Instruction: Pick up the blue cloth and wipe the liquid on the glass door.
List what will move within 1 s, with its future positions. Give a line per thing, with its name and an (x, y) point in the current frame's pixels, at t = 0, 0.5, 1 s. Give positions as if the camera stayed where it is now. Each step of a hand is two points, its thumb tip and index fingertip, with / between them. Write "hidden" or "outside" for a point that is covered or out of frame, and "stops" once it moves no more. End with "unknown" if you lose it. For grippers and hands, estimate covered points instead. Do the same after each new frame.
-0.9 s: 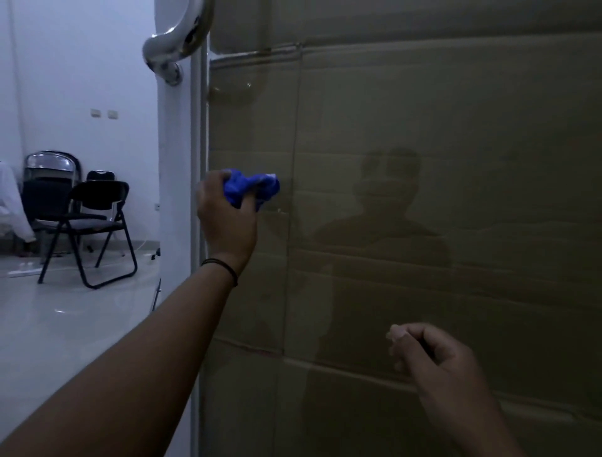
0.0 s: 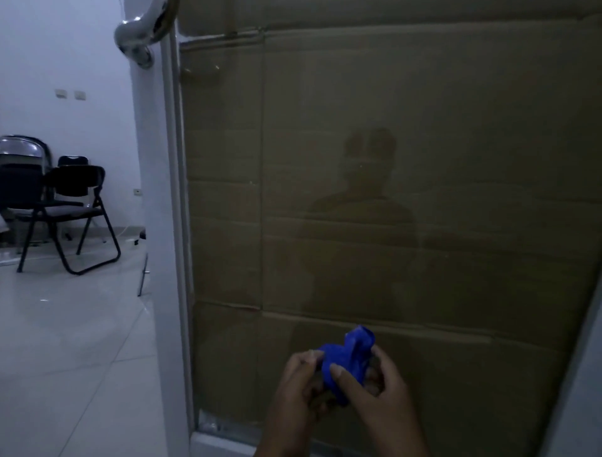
blue cloth: (347, 359) (415, 399) outside
left hand: (314, 356)/(329, 361) (366, 384)/(374, 378) (429, 416)/(433, 405)
right hand: (328, 372)/(357, 342) (421, 398)/(399, 381) outside

